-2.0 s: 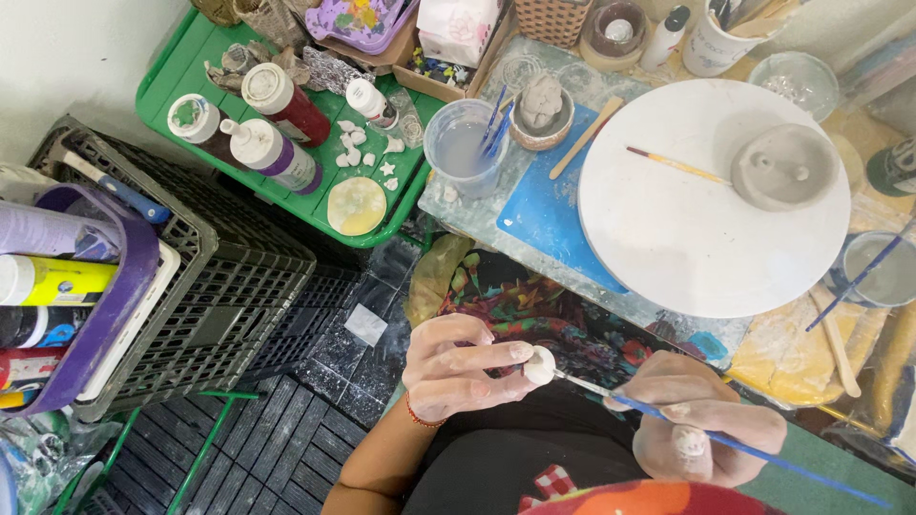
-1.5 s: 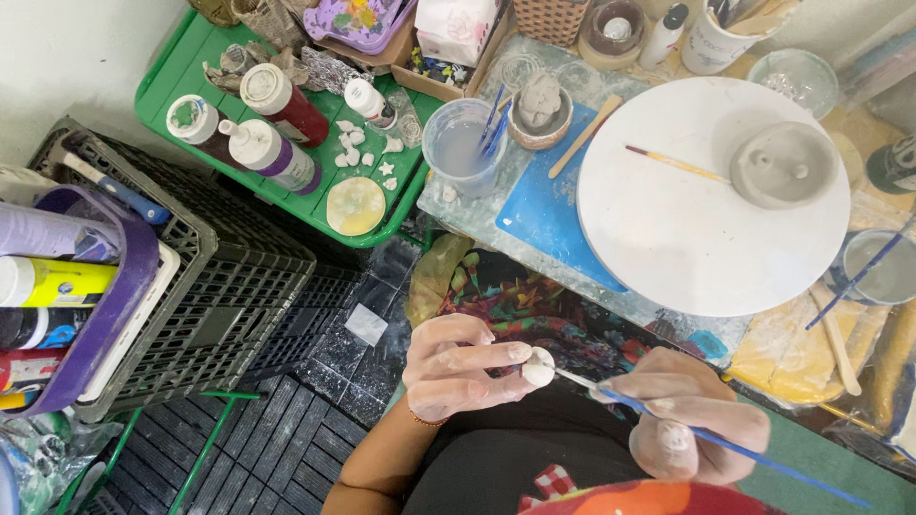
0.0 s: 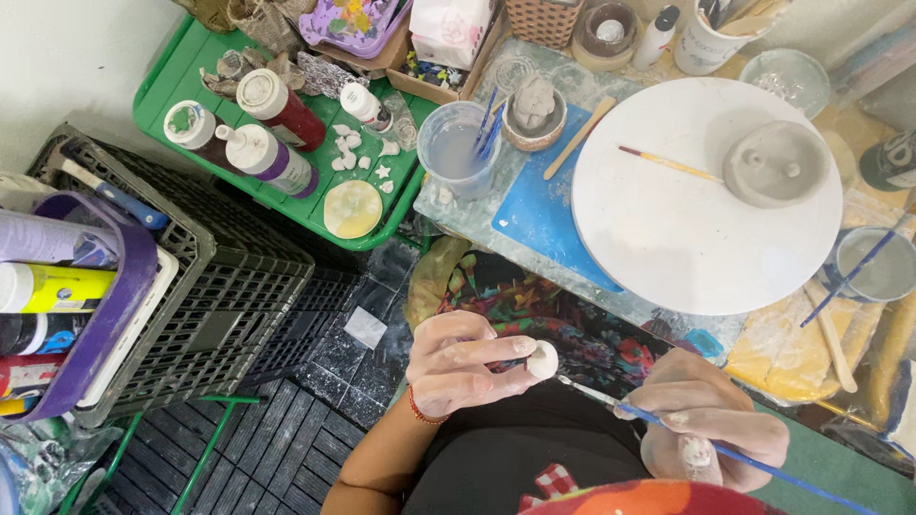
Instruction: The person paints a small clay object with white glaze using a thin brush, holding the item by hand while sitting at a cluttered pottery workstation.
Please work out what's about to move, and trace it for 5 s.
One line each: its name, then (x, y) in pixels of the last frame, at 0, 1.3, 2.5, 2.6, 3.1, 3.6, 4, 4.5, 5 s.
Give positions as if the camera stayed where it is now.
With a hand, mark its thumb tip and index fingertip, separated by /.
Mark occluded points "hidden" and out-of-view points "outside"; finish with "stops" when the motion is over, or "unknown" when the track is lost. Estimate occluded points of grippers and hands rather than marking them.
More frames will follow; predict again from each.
small white clay piece: (542, 360) (541, 355) (545, 348) (547, 347) (512, 325) (473, 268) (488, 248) (487, 247) (481, 249)
thin blue paintbrush: (704, 442) (680, 442) (656, 442) (653, 444) (662, 422) (554, 243) (550, 243) (551, 244) (563, 243)
left hand: (544, 368)/(493, 372) (546, 357)/(497, 370) (546, 354)/(504, 368) (546, 351)/(505, 369) (513, 332)/(489, 343) (472, 278)/(448, 270) (489, 260)/(475, 242) (488, 258)/(470, 241) (483, 259)/(463, 241)
right hand: (685, 434)/(694, 416) (652, 421)/(681, 411) (626, 432)/(671, 415) (629, 438)/(666, 419) (623, 392)/(627, 391) (536, 237)/(537, 225) (531, 238)/(536, 226) (528, 235)/(533, 222) (541, 233)/(541, 223)

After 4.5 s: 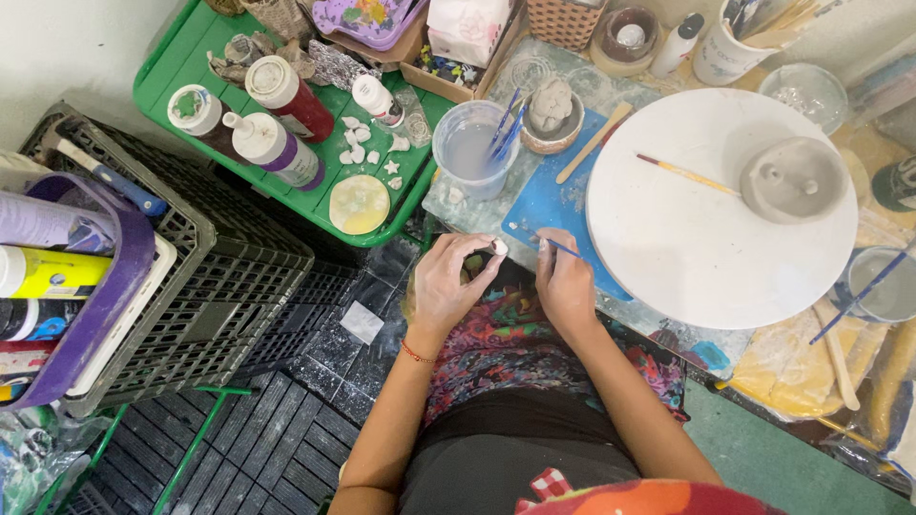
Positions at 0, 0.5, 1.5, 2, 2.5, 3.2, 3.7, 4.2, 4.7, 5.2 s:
small white clay piece: (499, 248) (493, 248) (560, 338) (557, 338) (555, 343) (555, 334) (551, 340) (554, 342) (548, 342) (544, 352)
thin blue paintbrush: (561, 248) (574, 247) (659, 433) (647, 433) (656, 435) (642, 440) (656, 439) (657, 436) (654, 441) (664, 441)
left hand: (499, 259)/(483, 240) (494, 259)/(476, 239) (552, 345)/(520, 352) (554, 347)/(527, 349) (552, 353)/(511, 361) (552, 339)/(523, 354) (551, 349)/(511, 347) (558, 346)/(508, 348) (554, 342)/(502, 346) (547, 363)/(497, 367)
right hand: (539, 237)/(545, 225) (553, 236)/(554, 226) (627, 436)/(651, 416) (614, 407)/(641, 408) (631, 425)/(664, 415) (623, 427)/(641, 421) (621, 425)/(660, 422) (635, 428)/(649, 411) (633, 442)/(664, 425) (646, 444)/(677, 425)

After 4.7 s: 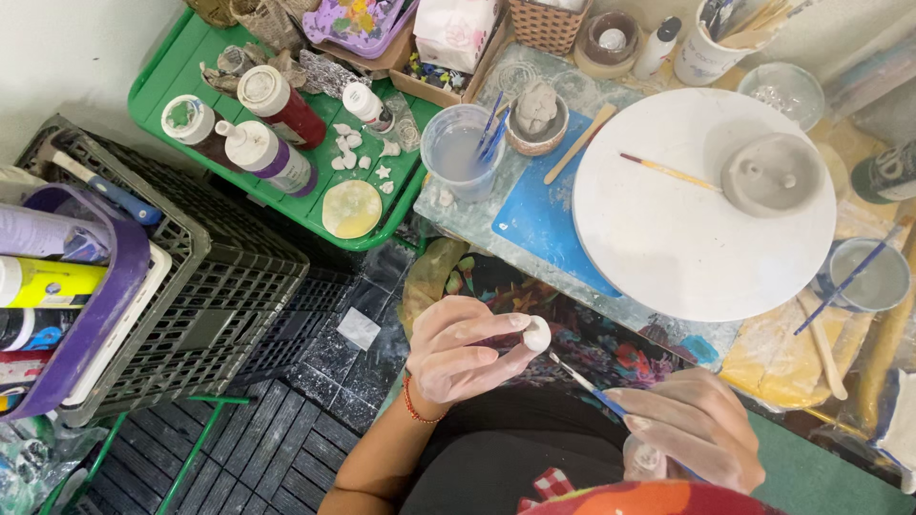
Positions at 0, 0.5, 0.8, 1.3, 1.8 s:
thin blue paintbrush: (643, 428) (652, 428) (660, 430) (632, 412) (621, 425)
left hand: (544, 335)/(490, 339) (538, 356)/(487, 360) (540, 356)/(489, 360) (540, 334)/(504, 351) (538, 354)/(505, 366)
right hand: (622, 430)/(652, 412) (635, 431)/(664, 412) (635, 422)/(663, 410) (613, 412)/(662, 405) (607, 421)/(624, 414)

